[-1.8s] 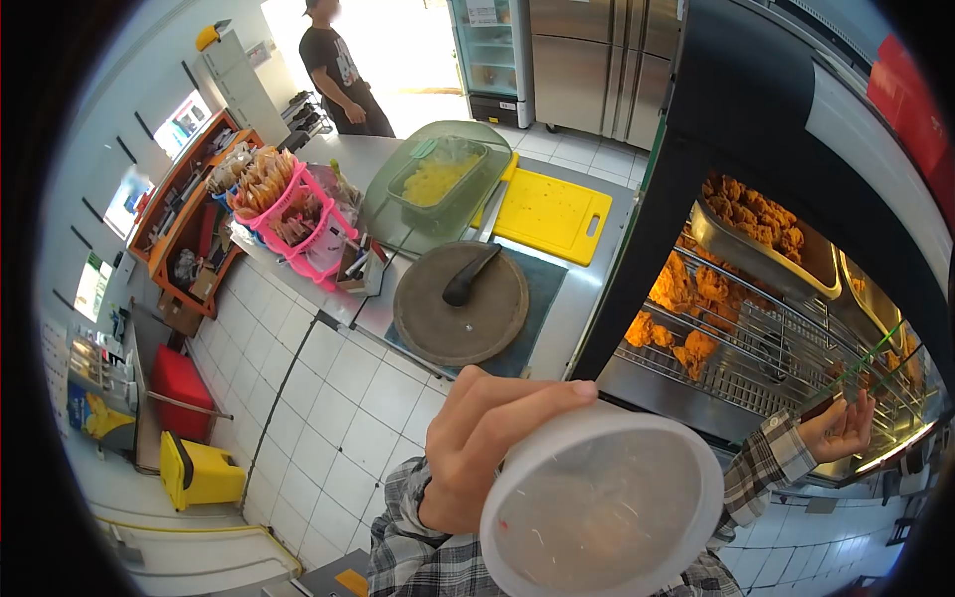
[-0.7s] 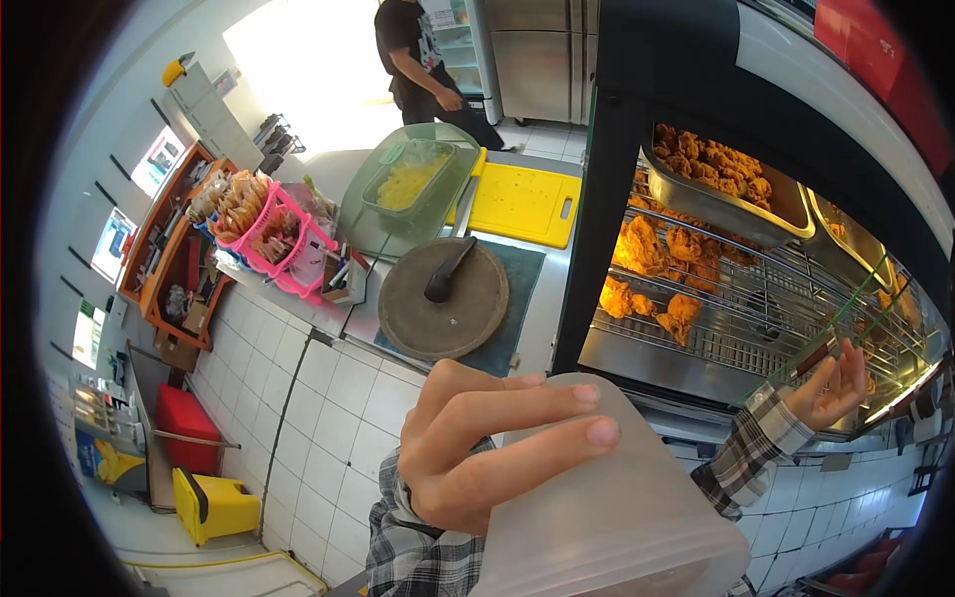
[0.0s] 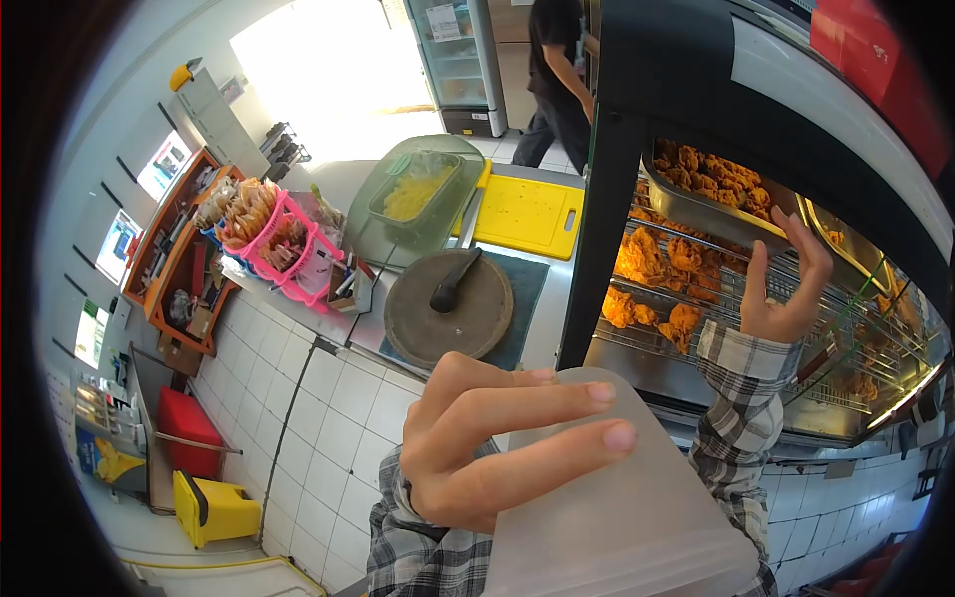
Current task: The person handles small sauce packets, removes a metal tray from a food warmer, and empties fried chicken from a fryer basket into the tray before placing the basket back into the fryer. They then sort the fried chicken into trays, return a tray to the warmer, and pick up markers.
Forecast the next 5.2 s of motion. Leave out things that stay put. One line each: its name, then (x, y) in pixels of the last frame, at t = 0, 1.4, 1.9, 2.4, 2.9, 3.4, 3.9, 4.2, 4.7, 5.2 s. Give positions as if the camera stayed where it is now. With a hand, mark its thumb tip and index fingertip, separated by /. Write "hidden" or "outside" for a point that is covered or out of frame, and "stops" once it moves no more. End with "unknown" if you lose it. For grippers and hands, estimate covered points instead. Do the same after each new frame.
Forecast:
stack of translucent plastic cups: (619, 500) (619, 485) (606, 479) (485, 263) (552, 287) (542, 299) (520, 416) stops
metal tray of darker fried chicken: (719, 194) (724, 194) (727, 193) (722, 189) (722, 194) (727, 198) (753, 201) (775, 243) (755, 253) (667, 427)
left hand: (621, 456)/(620, 420) (643, 458)/(645, 408) (620, 459)/(614, 372) (521, 306)/(471, 231) (572, 281)/(549, 254) (551, 310)/(541, 288) (531, 253)/(551, 255) (601, 253)/(618, 227) (624, 243)/(621, 195) (461, 461)/(535, 346)
right hand: (765, 245)/(793, 218) (764, 241)/(791, 210) (763, 243)/(788, 212) (767, 244)/(785, 222) (786, 254)/(803, 231) (781, 245)/(799, 224) (803, 257)/(826, 242) (819, 338)/(850, 336) (860, 328)/(861, 292) outside/(816, 578)

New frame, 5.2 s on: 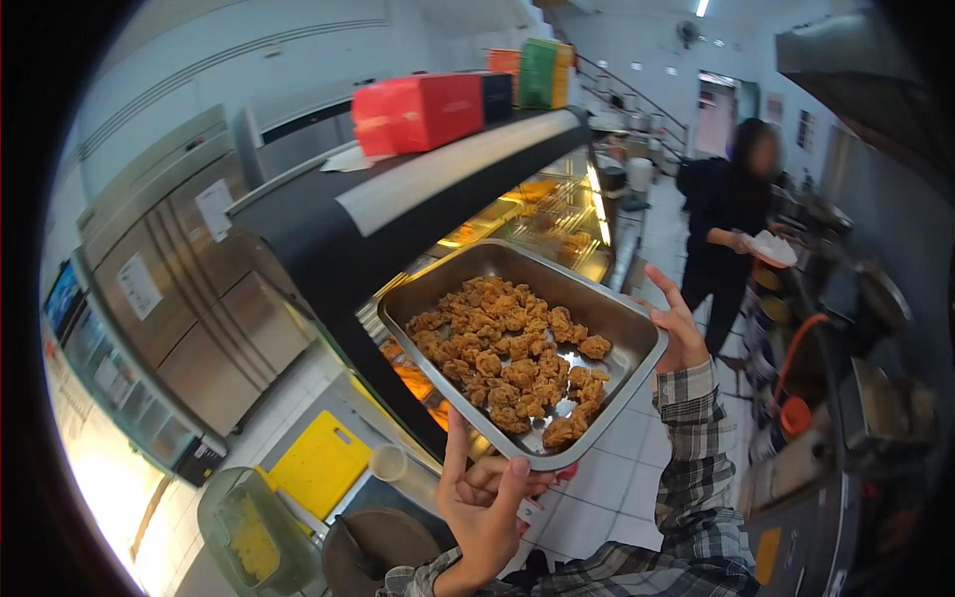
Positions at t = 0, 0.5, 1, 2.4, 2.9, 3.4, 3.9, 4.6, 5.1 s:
metal tray of darker fried chicken: (519, 351) (586, 548) (439, 521) hidden (357, 511) stops
metal tray with crumbs: (470, 233) (470, 233) (470, 233) (470, 233) (470, 233) (470, 233) (470, 233) (535, 216) (523, 240)
left hand: (517, 461)/(452, 416) outside/(461, 585) outside/(351, 572) (511, 498)/(489, 470) (599, 526)/(568, 495) (674, 314)/(644, 281) (664, 270)/(615, 244) (604, 205)/(585, 203) (618, 236)/(594, 214)
right hand: (656, 315)/(647, 270) (726, 596)/(769, 514) (567, 564)/(575, 500) (575, 585)/(556, 574) outside (679, 579)/(681, 574) (708, 514)/(704, 518) (710, 494)/(706, 497) (716, 487)/(712, 486)

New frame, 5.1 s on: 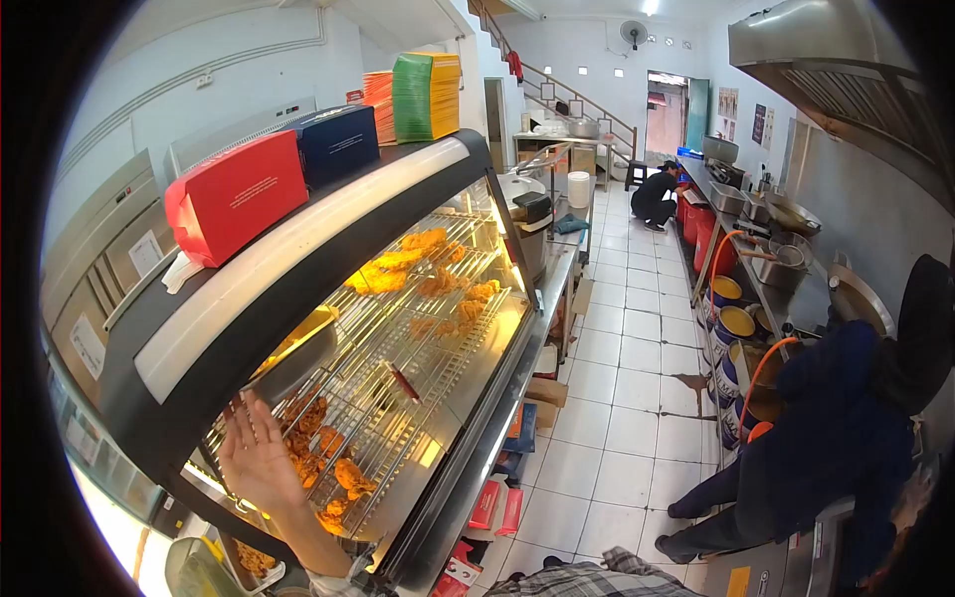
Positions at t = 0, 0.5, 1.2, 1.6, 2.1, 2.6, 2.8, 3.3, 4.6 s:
metal tray with crumbs: (291, 358) (264, 405) (286, 478) outside outside outside outside outside outside
left hand: (226, 432)/(229, 401) (234, 519)/(236, 470) outside/(241, 554) outside unknown
right hand: (600, 555)/(599, 552) (463, 375)/(439, 373) (360, 447)/(363, 400) outside outside outside outside outside outside/(758, 596)

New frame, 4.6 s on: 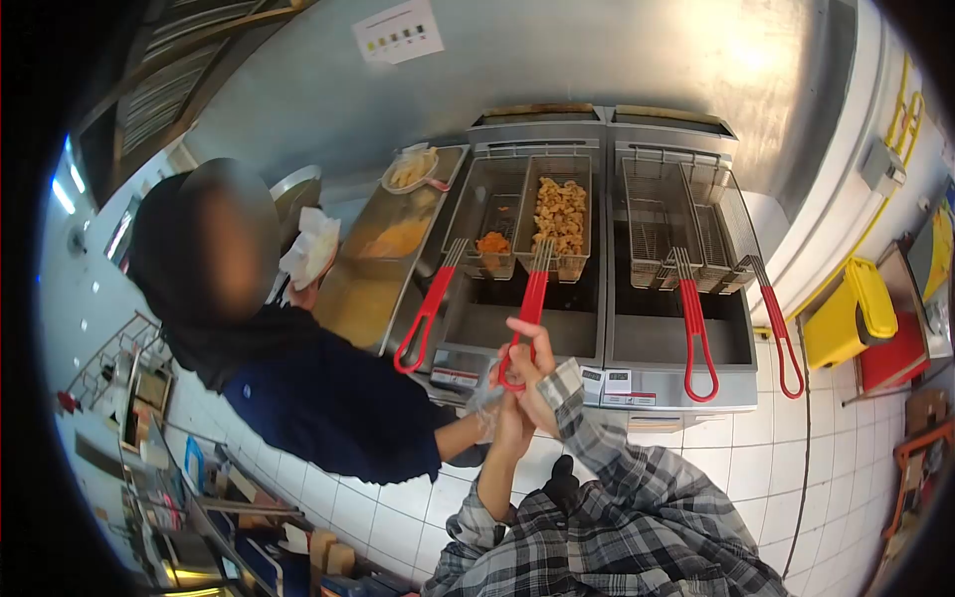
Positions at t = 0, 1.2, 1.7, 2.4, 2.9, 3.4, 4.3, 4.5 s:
wire fryer basket with red handle: (555, 221) (579, 191) (604, 142) (861, 154) hidden hidden hidden hidden
left hand: (509, 379)/(530, 366) (550, 247)/(566, 261) (579, 225)/(587, 239) (839, 260)/(836, 266) unknown
right hand: (512, 351)/(512, 325) (524, 323)/(551, 283) (542, 340)/(547, 286) (815, 413)/(821, 369) unknown

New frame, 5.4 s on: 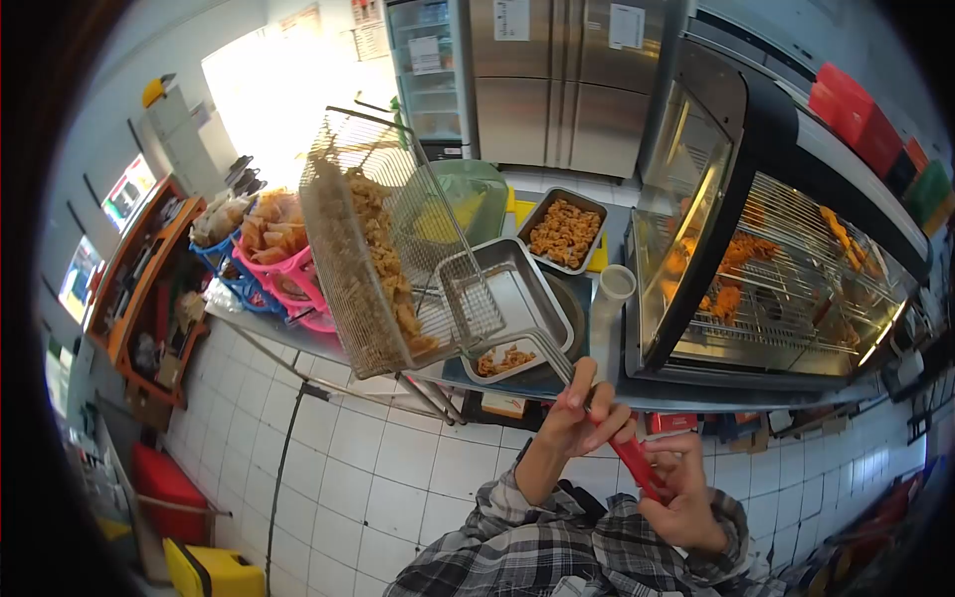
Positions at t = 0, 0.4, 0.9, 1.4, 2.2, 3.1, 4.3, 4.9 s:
wire fryer basket with red handle: (391, 246) (423, 287) (441, 275) (432, 276) (446, 269) (454, 271) (483, 243) (497, 235)
left hand: (562, 397)/(573, 407) (585, 406)/(581, 405) (574, 395)/(572, 396) (576, 389)/(576, 393) (571, 381)/(575, 388) (574, 384)/(577, 391) (574, 374)/(572, 380) (575, 368)/(571, 375)
right hand: (642, 499)/(652, 444) (630, 473)/(630, 428) (604, 458)/(604, 421) (600, 442)/(603, 409) (590, 447)/(585, 422) (593, 447)/(586, 428) (591, 445)/(576, 422) (587, 441)/(570, 412)

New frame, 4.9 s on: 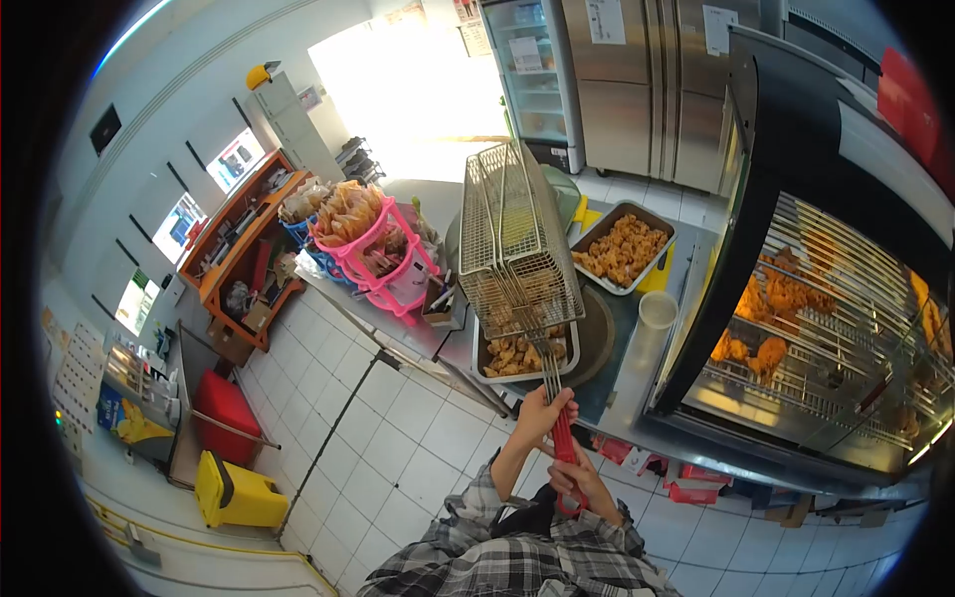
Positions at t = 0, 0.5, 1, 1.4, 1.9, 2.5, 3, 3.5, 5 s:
wire fryer basket with red handle: (516, 246) (489, 232) (301, 295) (301, 356) (280, 349) (277, 378) (204, 481) hidden hidden
left hand: (570, 390)/(568, 396) (557, 392)/(559, 399) (460, 395)/(485, 404) (406, 425)/(425, 442) (380, 477)/(391, 496) (380, 492)/(391, 511) (320, 538)/(342, 550) unknown
right hand: (557, 465)/(556, 432) (545, 468)/(548, 436) (531, 455)/(524, 426) (498, 493)/(479, 459) (357, 413)/(334, 402) (454, 339)/(438, 323) (416, 530)/(402, 518) outside unknown

